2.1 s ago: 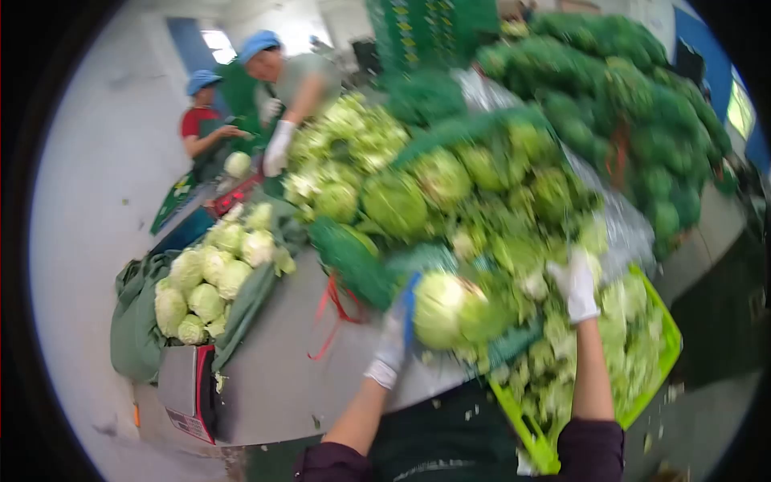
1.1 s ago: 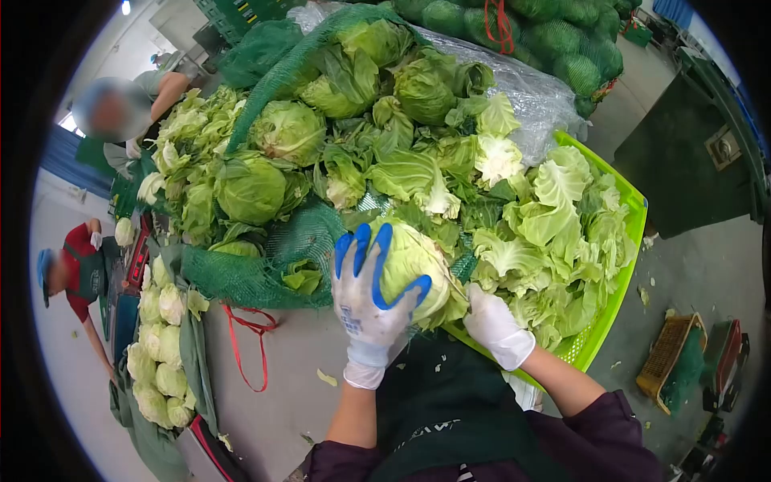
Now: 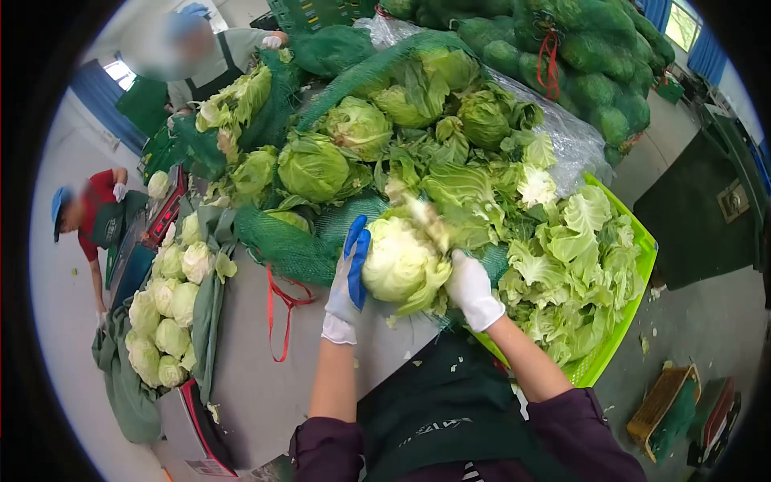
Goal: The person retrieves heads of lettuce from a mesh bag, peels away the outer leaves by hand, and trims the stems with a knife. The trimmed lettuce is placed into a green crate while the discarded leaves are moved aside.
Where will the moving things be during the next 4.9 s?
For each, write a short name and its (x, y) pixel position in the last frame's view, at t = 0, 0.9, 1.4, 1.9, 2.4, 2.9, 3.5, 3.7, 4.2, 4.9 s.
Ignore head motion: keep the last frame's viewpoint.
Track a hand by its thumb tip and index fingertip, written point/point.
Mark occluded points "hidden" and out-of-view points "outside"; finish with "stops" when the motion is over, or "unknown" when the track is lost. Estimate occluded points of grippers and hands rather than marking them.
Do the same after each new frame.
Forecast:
large pale lettuce head: (399, 259) (426, 245) (435, 249) (401, 246) (411, 251) (421, 256) (434, 264) (401, 263) (396, 262) (418, 255)
curved trimming knife: (441, 241) (509, 198) (473, 210) (425, 226) (433, 234) (455, 207) (445, 215) (441, 218) (430, 225) (431, 237)
left hand: (367, 239)/(369, 219) (418, 237)/(395, 200) (420, 244)/(400, 213) (379, 236)/(361, 216) (403, 248)/(376, 220) (411, 260)/(378, 228) (429, 275)/(407, 245) (388, 279)/(353, 254) (385, 267)/(358, 235) (417, 250)/(385, 220)
right hand: (446, 265)/(452, 261) (494, 203)/(509, 194) (469, 219)/(473, 221) (436, 240)/(441, 221) (446, 240)/(452, 216) (449, 224)/(469, 207) (418, 214)/(447, 207) (425, 206)/(452, 195) (422, 261)/(437, 219) (445, 196)/(458, 208)

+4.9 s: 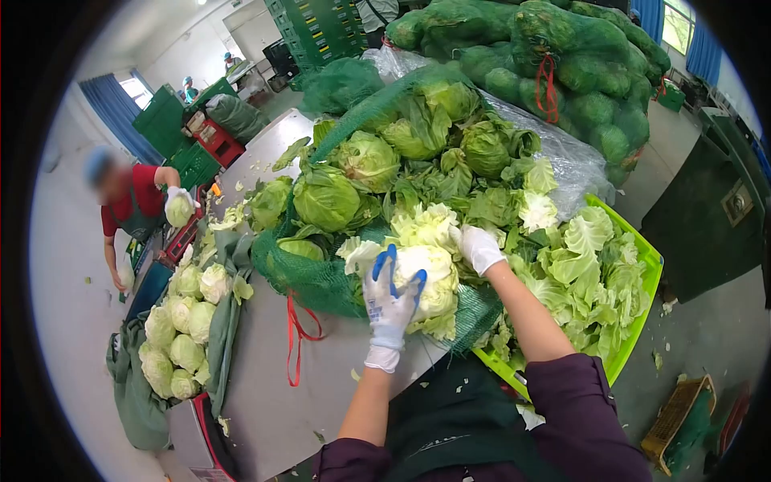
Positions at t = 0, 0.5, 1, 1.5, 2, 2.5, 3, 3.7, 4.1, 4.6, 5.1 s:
large pale lettuce head: (422, 281) (412, 279) (416, 285) (405, 275) (420, 265) (401, 275) (405, 260) (388, 267) (395, 286) (419, 285) (388, 290)
curved trimming knife: (435, 264) (436, 272) (439, 256) (442, 241) (458, 237) (439, 241) (418, 247) (455, 221) (493, 234) (461, 210) (401, 225)
left hand: (421, 276)/(391, 249) (410, 263)/(396, 251) (388, 279)/(380, 265) (399, 268)/(392, 244) (423, 247)/(417, 236) (385, 273)/(376, 257) (391, 251)/(383, 243) (359, 267)/(357, 254) (409, 292)/(386, 251) (442, 294)/(422, 242) (415, 304)/(395, 257)
right hand: (449, 225)/(463, 236) (442, 279)/(458, 253) (459, 239)/(467, 238) (446, 265)/(457, 249) (442, 240)/(466, 243) (459, 247)/(469, 241) (428, 258)/(441, 243) (447, 234)/(447, 247) (469, 252)/(490, 238) (451, 242)/(476, 233) (402, 253)/(420, 221)

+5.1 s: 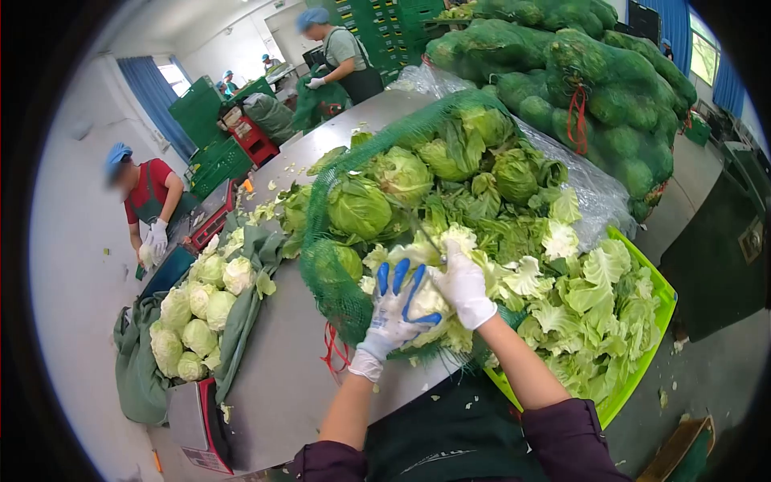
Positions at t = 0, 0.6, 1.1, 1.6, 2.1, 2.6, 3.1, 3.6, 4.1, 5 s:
large pale lettuce head: (412, 301) (412, 312) (370, 317) (387, 314) (376, 302) (371, 310) (376, 313) (311, 312) (217, 303) (221, 310)
curved trimming knife: (430, 241) (424, 241) (427, 237) (410, 259) (383, 293) (406, 277) (421, 266) (427, 253) (433, 257) (431, 259)
left hand: (435, 318)/(422, 271) (438, 334)/(431, 293) (360, 338)/(343, 300) (380, 331)/(359, 290) (342, 309)/(343, 289) (353, 315)/(333, 288) (373, 321)/(348, 290) (295, 323)/(318, 299) (198, 317)/(205, 293) (216, 245)/(226, 227)
right hand: (428, 268)/(449, 239) (440, 263)/(443, 259) (430, 269)/(445, 251) (403, 302)/(405, 288) (382, 343)/(397, 267) (465, 259)/(481, 252) (410, 280)/(425, 276) (419, 275)/(433, 280) (426, 279)/(438, 282) (424, 282)/(434, 282)

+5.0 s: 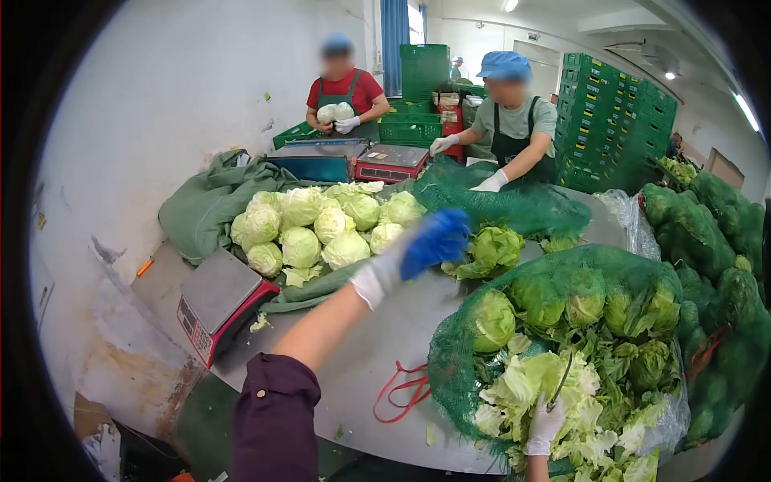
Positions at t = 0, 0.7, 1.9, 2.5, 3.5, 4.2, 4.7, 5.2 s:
green lettuce head: (489, 321) (476, 303) (492, 323) (501, 339) (576, 408) (552, 414) (503, 349) (525, 356)
curved trimming knife: (561, 382) (556, 380) (641, 353) (546, 326) (636, 407) (595, 449) (583, 476) (572, 463)
bunch of loose lettuce leaves: (536, 395) (536, 395) (536, 395) (536, 395) (536, 395) (536, 395) (561, 446) (547, 455)
left hand: (445, 224)/(463, 218) (451, 295)/(447, 292) (509, 300)/(505, 282) (486, 295)/(488, 276) (569, 415)/(587, 363) (557, 413)/(571, 373) (501, 342)/(500, 321) (555, 443)/(574, 433)
right hand: (542, 394)/(546, 399) (538, 394)/(545, 398) (614, 359)/(616, 362) (525, 352)/(526, 357) (620, 436)/(630, 440) (572, 457)/(599, 447) outside/(589, 481) (536, 465)/(559, 465)

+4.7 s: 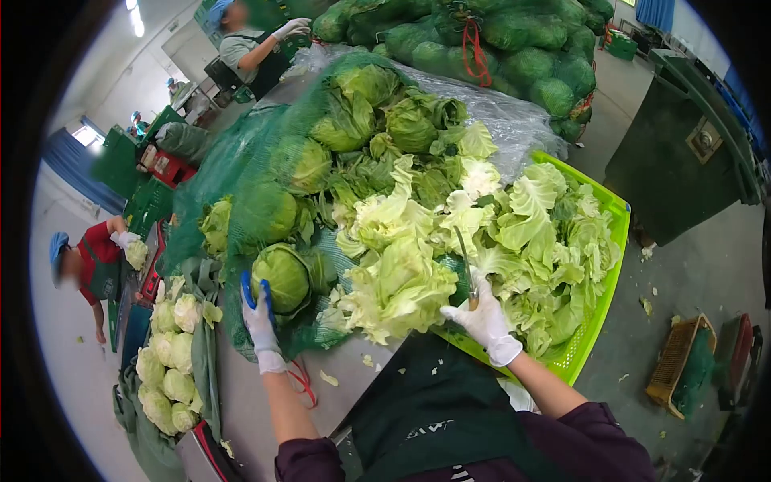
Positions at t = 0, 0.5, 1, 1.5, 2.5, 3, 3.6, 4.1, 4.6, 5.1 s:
green lettuce head: (282, 278) (285, 269) (285, 269) (285, 269) (273, 268) (327, 279) (404, 279) (418, 276) (403, 256) (427, 276)
curved trimming knife: (466, 265) (448, 264) (511, 248) (578, 229) (500, 233) (343, 248) (404, 261) (440, 269) (441, 275) (441, 281)
bunch of loose lettuce leaves: (398, 280) (416, 287) (558, 318) (531, 302) stops
left hand: (260, 286)/(251, 273) (408, 273)/(407, 250) (565, 303)/(562, 272) (530, 277)/(533, 244) (269, 268)/(250, 253) (297, 277)/(310, 244) (412, 299)/(403, 246) (440, 291)/(409, 242) (406, 241)/(393, 216) (453, 287)/(430, 246)
right hand: (445, 307)/(481, 262) (414, 306)/(445, 276) (564, 322)/(575, 299) (558, 238)/(586, 218) (485, 244)/(497, 221) (346, 270)/(336, 222) (495, 213)/(508, 215) (454, 289)/(462, 284) (446, 263)/(447, 262) (459, 283)/(462, 285)

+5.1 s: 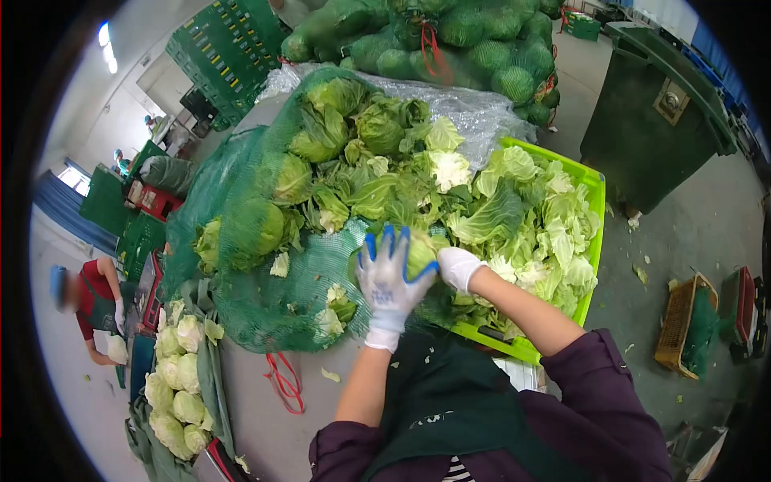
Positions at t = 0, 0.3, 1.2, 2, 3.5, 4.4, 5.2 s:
green lettuce head: (407, 259) (388, 292) (359, 292) (374, 266) (363, 266) (357, 275) (372, 259)
curved trimming knife: (424, 266) (425, 270) (425, 244) (398, 245) hidden hidden hidden
left hand: (433, 266)/(406, 230) (398, 308)/(368, 278) (353, 311)/(331, 282) (384, 247)/(363, 231) (346, 277)/(320, 258) (343, 290)/(320, 269) (380, 271)/(349, 244)
right hand: (442, 266)/(445, 268) (426, 289)/(433, 273) (412, 269)/(425, 252) (405, 256)/(419, 233) (394, 257)/(395, 239) (386, 261)/(411, 236) (412, 253)/(418, 235)

